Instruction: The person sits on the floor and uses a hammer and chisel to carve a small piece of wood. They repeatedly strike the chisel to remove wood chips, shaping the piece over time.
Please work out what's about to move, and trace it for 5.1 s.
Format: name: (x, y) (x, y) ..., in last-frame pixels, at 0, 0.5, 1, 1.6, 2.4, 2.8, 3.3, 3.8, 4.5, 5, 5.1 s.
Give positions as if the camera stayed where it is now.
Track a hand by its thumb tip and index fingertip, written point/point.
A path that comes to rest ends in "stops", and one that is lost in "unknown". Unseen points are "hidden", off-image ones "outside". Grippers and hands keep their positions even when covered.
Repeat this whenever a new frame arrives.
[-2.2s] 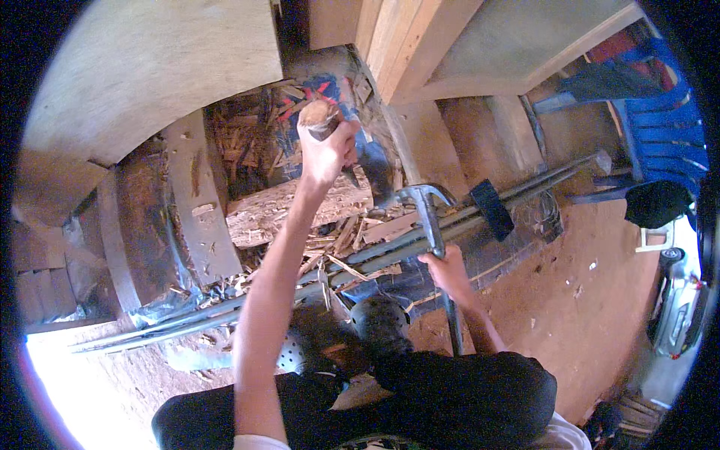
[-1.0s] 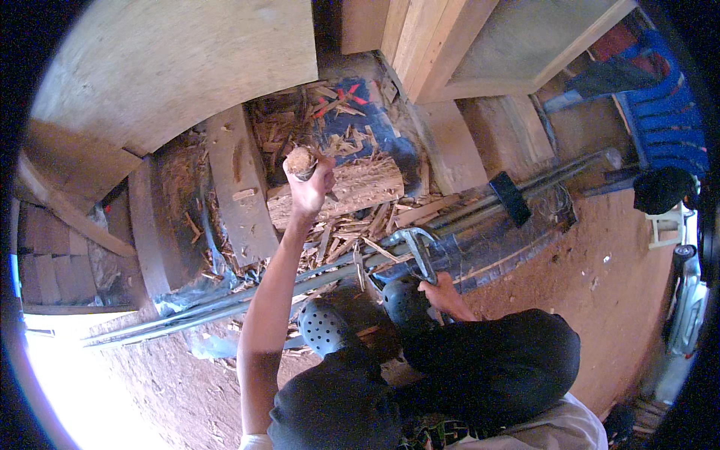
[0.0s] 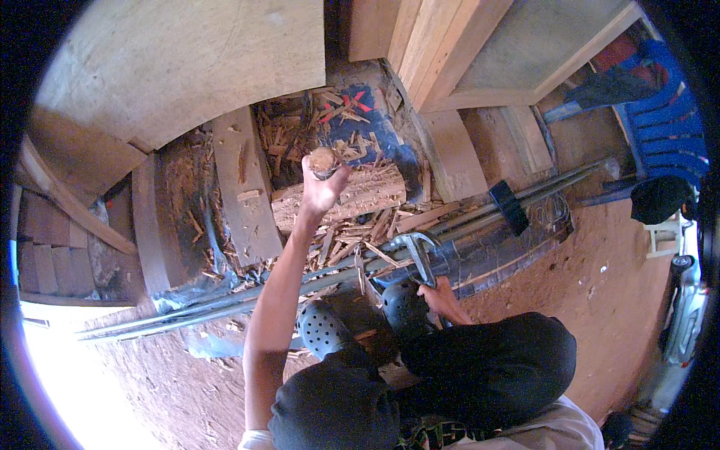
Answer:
claw hammer: (426, 273) (455, 240) (459, 161) (440, 193) (465, 183) (447, 180) (513, 137) (496, 124) (404, 166) (425, 196) (422, 202)
wooden-handled chisel: (324, 171) (333, 169) (350, 170) (354, 175) (356, 169) (361, 168) (358, 165) (338, 161) (335, 164) (333, 156) (328, 151)
left hand: (347, 164)/(339, 169) (354, 166)/(348, 170) (374, 174)/(366, 164) (374, 175)/(367, 165) (374, 170)/(370, 169) (374, 170)/(371, 170) (372, 173)/(362, 156) (358, 168)/(354, 168) (358, 162)/(351, 165) (347, 145)/(344, 143) (345, 144)/(339, 144)
right hand: (420, 290)/(422, 293) (443, 259)/(452, 253) (454, 177)/(468, 178) (440, 206)/(453, 199) (452, 208)/(464, 205) (442, 199)/(455, 202) (473, 148)/(471, 149) (456, 158)/(471, 163) (415, 180)/(434, 188) (418, 209)/(426, 213) (415, 214)/(423, 215)

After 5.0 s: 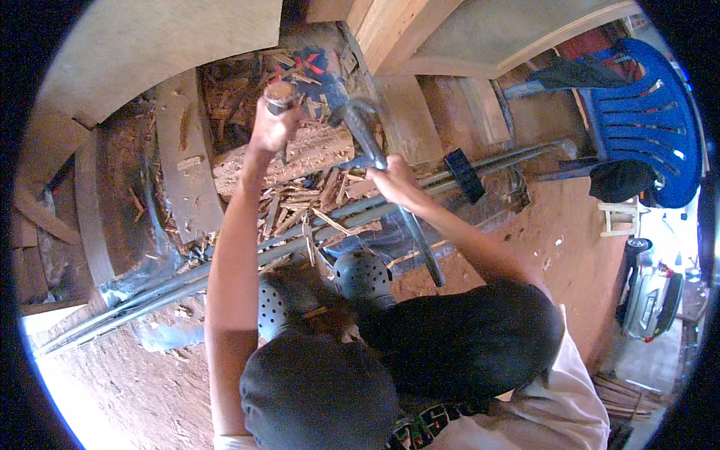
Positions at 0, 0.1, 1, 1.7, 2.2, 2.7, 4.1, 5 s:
claw hammer: (378, 160) (374, 166) (366, 168) (343, 181) (338, 180) (333, 180) (383, 128) (361, 101)
wooden-handled chisel: (280, 115) (275, 111) (251, 125) (240, 148) (239, 187) (239, 178) (254, 131) (277, 130)
left hand: (297, 102)/(293, 101) (295, 103)/(288, 103) (258, 102)/(250, 107) (237, 126)/(232, 133) (246, 168)/(239, 179) (245, 158)/(242, 169) (268, 114)/(248, 112) (297, 126)/(279, 115)
right hand: (370, 172)/(378, 178) (366, 179)/(374, 181) (354, 181)/(365, 182) (342, 190)/(353, 190) (340, 193)/(351, 193) (340, 194)/(350, 191) (369, 146)/(379, 156) (361, 130)/(386, 132)

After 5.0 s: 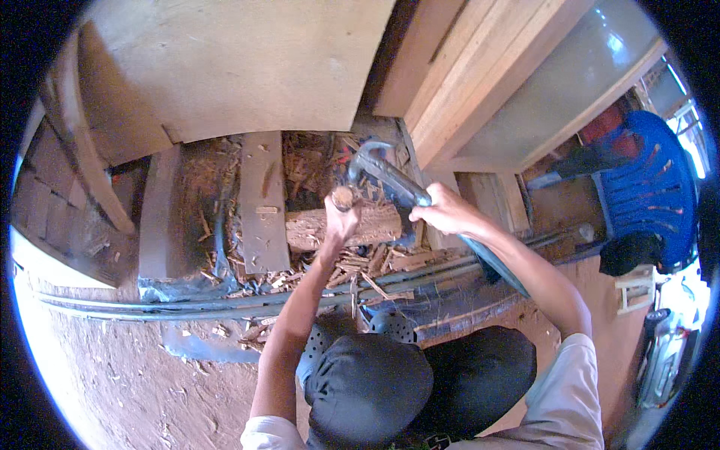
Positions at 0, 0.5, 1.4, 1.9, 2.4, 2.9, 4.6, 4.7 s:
claw hammer: (416, 195) (415, 253) (410, 262) (403, 267) (402, 268) stops
wooden-handled chisel: (343, 204) (343, 190) (298, 208) (314, 208) (316, 208) (322, 202) (329, 209) (329, 209)
left hand: (359, 203)/(346, 192) (355, 183)/(354, 187) (300, 185)/(295, 197) (325, 191)/(314, 194) (333, 197)/(316, 194) (338, 191)/(318, 186) (349, 205)/(333, 198) (349, 206)/(334, 199)
right hand: (414, 215)/(431, 219) (405, 264)/(412, 267) (401, 272)/(409, 279) (397, 277)/(405, 278) (396, 276)/(404, 281) stops

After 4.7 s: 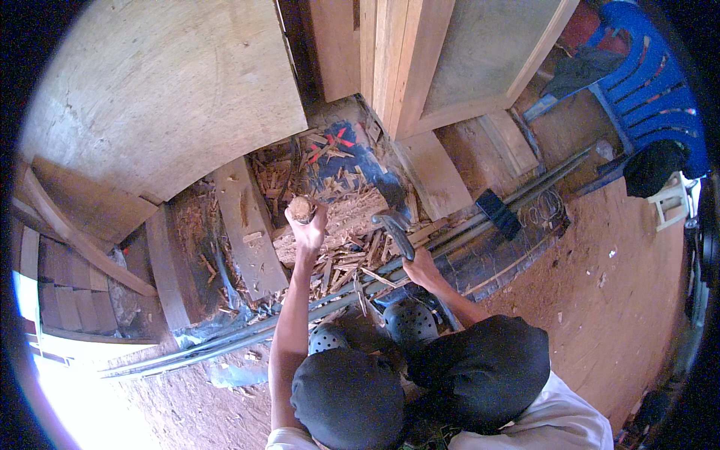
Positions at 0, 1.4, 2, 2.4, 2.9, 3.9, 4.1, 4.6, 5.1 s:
claw hammer: (406, 250) (440, 162) (524, 110) (431, 211) (405, 220) (403, 230) stops
wooden-handled chisel: (305, 215) (333, 200) (342, 196) (341, 197) (305, 186) (257, 229) (254, 233) (241, 239) (241, 242)
left hand: (323, 205)/(307, 202) (349, 200)/(346, 196) (353, 198)/(348, 196) (351, 200)/(349, 198) (317, 174)/(312, 178) (257, 203)/(245, 209) (255, 212)/(241, 218) (247, 221)/(236, 225) (246, 224)/(238, 229)
right hand: (403, 257)/(410, 260) (431, 200)/(441, 182) (459, 158)/(475, 152) (431, 240)/(445, 235) (401, 234)/(413, 234) stops

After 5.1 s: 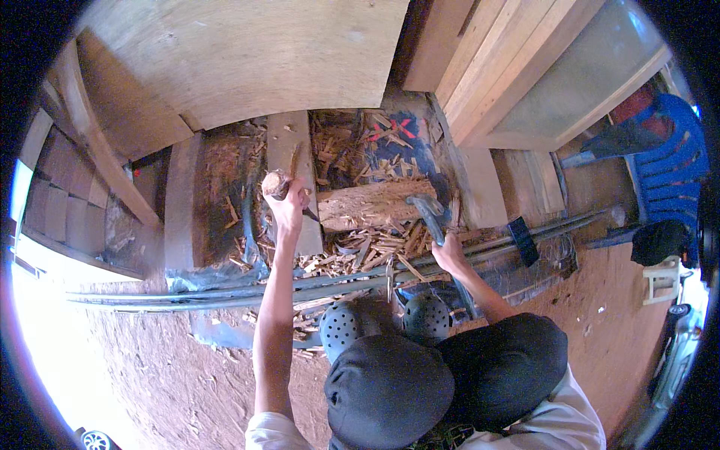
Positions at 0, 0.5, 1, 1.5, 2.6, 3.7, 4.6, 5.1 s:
claw hammer: (436, 233) (437, 232) (436, 233) (435, 232) (437, 98) (433, 247) (424, 252) (424, 253)
wooden-handled chisel: (288, 196) (283, 203) (291, 208) (297, 207) (326, 185) (312, 184) (273, 237) (292, 237)
left hand: (300, 179)/(289, 181) (294, 187)/(285, 191) (304, 191)/(296, 196) (311, 193)/(303, 198) (341, 184)/(336, 188) (326, 177)/(320, 178) (265, 216)/(262, 230) (287, 217)/(288, 230)
right hand: (433, 242)/(443, 242) (432, 242)/(443, 242) (431, 243)/(443, 242) (430, 243)/(442, 244) (419, 151)/(433, 160) (422, 256)/(432, 261) (418, 264)/(422, 267) (418, 264)/(421, 267)

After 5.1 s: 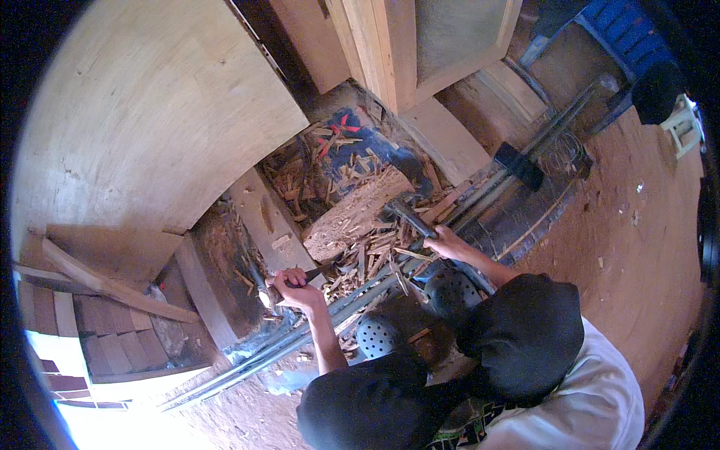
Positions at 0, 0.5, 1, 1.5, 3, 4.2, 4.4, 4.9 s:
wooden-handled chisel: (288, 285) (284, 267) (289, 272) (285, 269) (293, 261) (304, 246) stops
left hand: (275, 271)/(282, 281) (282, 248)/(279, 256) (290, 251)/(290, 261) (287, 252)/(285, 260) (299, 246)/(298, 251) (315, 235)/(299, 236) (313, 236)/(306, 242) (313, 233)/(300, 235)
right hand: (424, 244)/(430, 243) (424, 243)/(425, 242) (424, 242)/(427, 245) (424, 242)/(428, 246) (422, 235)/(431, 241) (432, 231)/(436, 232) (429, 237)/(432, 242) (424, 248)/(436, 247)

